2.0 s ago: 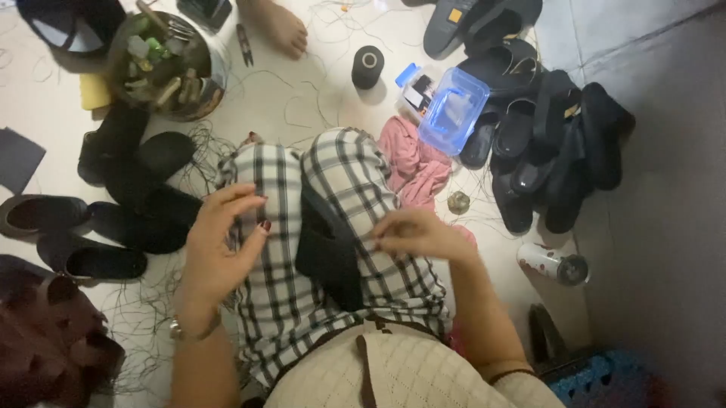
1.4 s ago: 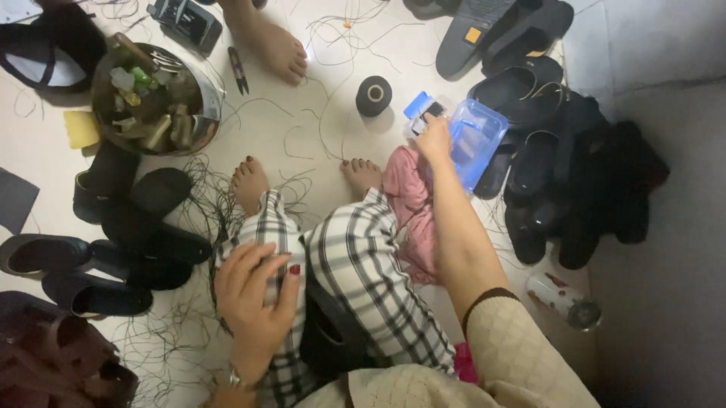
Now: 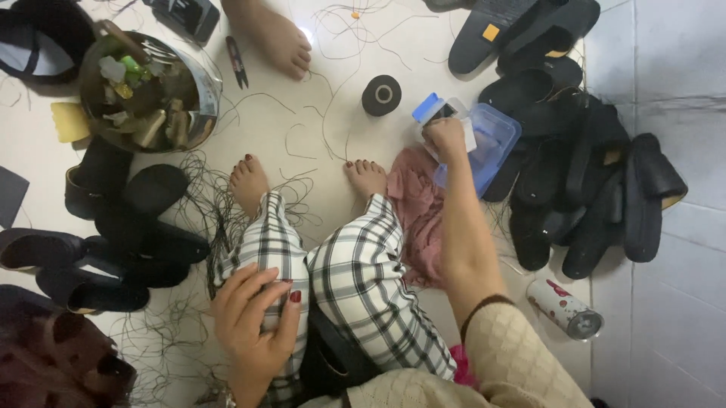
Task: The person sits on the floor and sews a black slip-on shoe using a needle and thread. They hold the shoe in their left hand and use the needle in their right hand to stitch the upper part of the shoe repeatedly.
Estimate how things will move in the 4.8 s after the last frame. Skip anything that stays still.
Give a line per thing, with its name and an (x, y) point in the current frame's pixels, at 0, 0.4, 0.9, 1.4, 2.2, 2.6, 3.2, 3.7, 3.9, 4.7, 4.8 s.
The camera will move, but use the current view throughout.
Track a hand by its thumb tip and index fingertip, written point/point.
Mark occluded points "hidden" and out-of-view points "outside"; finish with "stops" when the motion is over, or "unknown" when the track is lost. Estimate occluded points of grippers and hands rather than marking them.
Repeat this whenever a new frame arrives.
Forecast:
wooden-handled stitching awl: hidden (411, 215) outside outside outside outside outside outside outside outside outside
black finger guard sleeve: (442, 116) (392, 177) (326, 373) outside outside outside outside outside outside outside outside
left hand: (295, 300)/(288, 286) (273, 322)/(255, 309) outside outside outside outside outside outside outside outside outside
right hand: (429, 140)/(432, 142) (405, 185)/(404, 139) (352, 393)/(362, 383) outside outside outside outside outside outside outside outside

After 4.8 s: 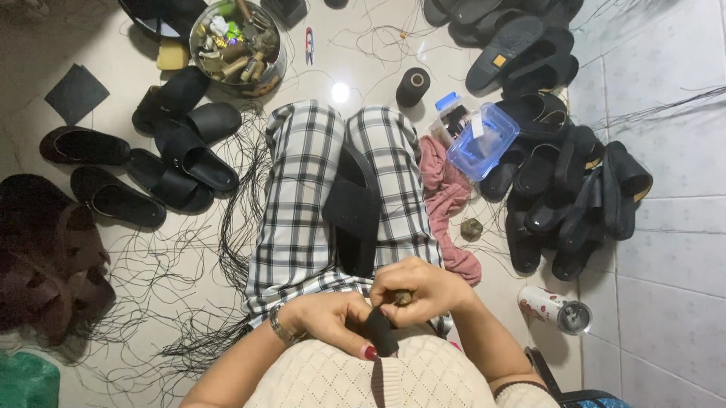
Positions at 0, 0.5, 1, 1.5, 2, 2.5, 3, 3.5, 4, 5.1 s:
black slip-on sandal: (354, 207) (354, 207) (354, 207) (354, 207) (340, 186) (339, 191) (338, 192) (340, 198) stops
wooden-handled stitching awl: (400, 298) (386, 257) (368, 275) (404, 222) (389, 216) (388, 218) (388, 218) (389, 219) (385, 217) (379, 217)
black finger guard sleeve: (380, 331) (342, 230) (339, 244) (306, 159) (343, 159) (345, 160) (345, 158) (345, 158) (346, 158) (349, 153)
left hand: (367, 355)/(374, 354) (371, 307)/(374, 224) (362, 313)/(363, 266) (323, 171)/(316, 174) (352, 177)/(333, 166) (352, 181)/(333, 169) (349, 180)/(327, 168) (350, 182)/(328, 169) (350, 182)/(327, 171) (351, 179)/(333, 163)
right hand: (387, 312)/(383, 306) (359, 248)/(355, 237) (350, 263)/(343, 256) (411, 234)/(394, 202) (400, 226)/(381, 206) (398, 228)/(376, 206) (397, 235)/(384, 203) (402, 236)/(385, 203) (397, 231)/(376, 205) (387, 228)/(372, 203)

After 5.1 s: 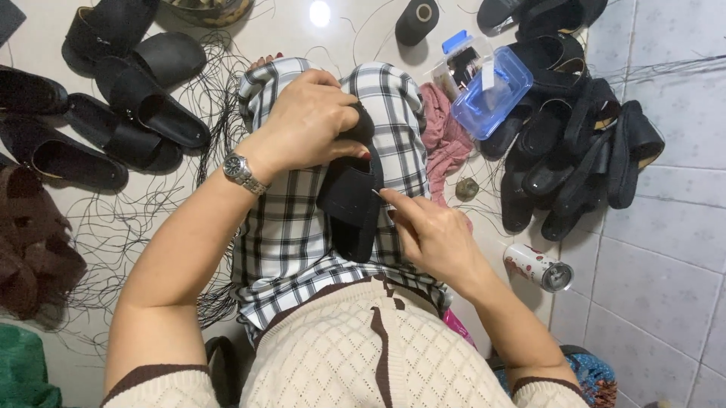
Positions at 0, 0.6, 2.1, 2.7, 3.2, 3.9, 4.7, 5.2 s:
black slip-on sandal: (351, 189) (348, 184) (378, 175) (361, 187) (363, 190) (365, 187) (370, 187) (370, 183)
wooden-handled stitching awl: (392, 206) (387, 202) (393, 219) (391, 223) (390, 218) (388, 220) (447, 246) (442, 198)
black finger guard sleeve: (358, 121) (354, 115) (357, 156) (307, 174) (344, 151) (349, 148) (344, 152) (318, 154)
left hand: (359, 154)/(338, 134) (354, 147)/(331, 127) (365, 186)/(377, 183) (302, 195)/(288, 191) (345, 172)/(354, 172) (349, 166)/(340, 170) (346, 169)/(353, 164) (335, 173)/(341, 150)
right hand: (402, 218)/(385, 190) (388, 211)/(383, 189) (384, 218)/(387, 203) (384, 222)/(387, 205) (381, 217)/(383, 205) (378, 216)/(380, 203) (451, 252)/(431, 234) (434, 191)/(431, 185)

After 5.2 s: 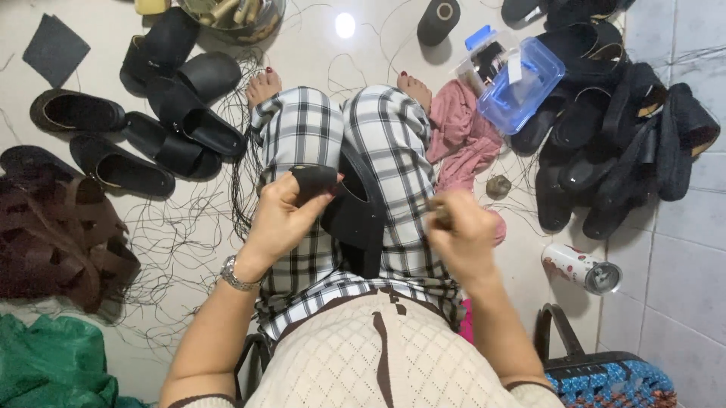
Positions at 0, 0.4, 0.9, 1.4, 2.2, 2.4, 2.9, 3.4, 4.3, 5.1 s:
wooden-handled stitching awl: (441, 215) (434, 228) (410, 231) (408, 228) (403, 222) (463, 211) (413, 229) (413, 216) (419, 222) (454, 246)
black finger guard sleeve: (314, 180) (311, 179) (323, 185) (94, 136) (324, 193) (312, 190) (318, 174) (316, 150) (337, 179) (283, 165)
left hand: (331, 197)/(335, 175) (334, 195)/(337, 176) (342, 195)/(345, 179) (139, 154)/(126, 146) (331, 208)/(312, 222) (322, 210)/(303, 228) (320, 174)/(342, 175) (321, 148)/(339, 136) (339, 194)/(338, 188) (296, 179)/(282, 186)
right hand: (434, 208)/(430, 203) (397, 248)/(400, 221) (420, 226)/(407, 204) unknown

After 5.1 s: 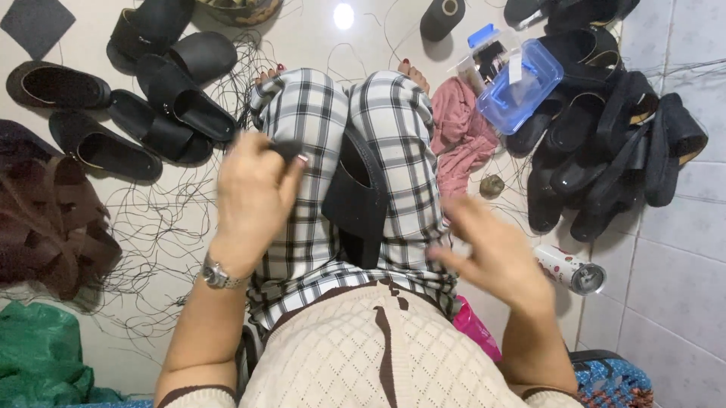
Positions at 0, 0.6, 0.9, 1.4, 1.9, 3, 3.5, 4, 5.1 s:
black slip-on sandal: (356, 199) (355, 205) (354, 205) (355, 206) (355, 206) (353, 202) (353, 199) (360, 201) (373, 200)
wooden-handled stitching awl: (456, 240) (410, 220) (409, 219) (408, 219) (404, 223) (403, 228) (401, 221) (397, 220) (397, 235)
black finger guard sleeve: (286, 152) (355, 148) (355, 148) (356, 149) (365, 148) (364, 147) (362, 140) (354, 153) (353, 170)
left hand: (298, 167)/(283, 173) (359, 171)/(342, 168) (362, 173)/(343, 163) (365, 175)/(342, 160) (373, 180)/(351, 157) (370, 174)/(352, 150) (367, 166)/(351, 143) (363, 174)/(344, 159) (354, 189)/(347, 191)
right hand: (433, 249)/(431, 213) (425, 235)/(402, 204) (421, 234)/(399, 205) (421, 230)/(394, 208) (414, 237)/(391, 214) (399, 237)/(389, 213) (392, 226)/(382, 205) (387, 223)/(387, 206) (386, 236)/(390, 223)

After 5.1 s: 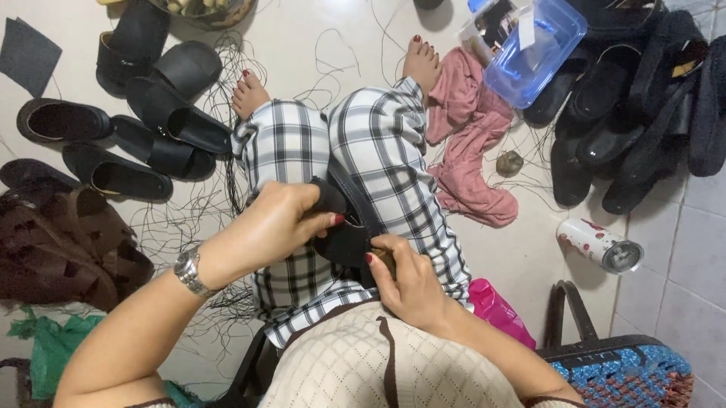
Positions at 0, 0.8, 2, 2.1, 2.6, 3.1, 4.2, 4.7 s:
black slip-on sandal: (349, 230) (354, 235) (353, 235) (353, 234) (356, 236) (371, 241) (352, 236) (352, 236)
wooden-handled stitching awl: (383, 256) (387, 253) (384, 251) (384, 253) (387, 255) (414, 264) (425, 286) (391, 264)
black finger guard sleeve: (328, 198) (335, 204) (332, 199) (334, 199) (347, 212) (348, 223) (297, 215) (302, 219)
left hand: (330, 220)/(325, 220) (334, 224)/(331, 227) (328, 209)/(322, 216) (324, 206)/(323, 217) (326, 216)/(334, 222) (333, 240)/(341, 237) (323, 221)/(323, 209) (324, 223)/(326, 208)
right hand: (373, 259)/(376, 244) (381, 259)/(382, 239) (376, 261)/(385, 245) (378, 262)/(381, 246) (379, 257)/(382, 242) (427, 289)/(417, 248) (417, 291)/(410, 288) (408, 240)/(398, 238)

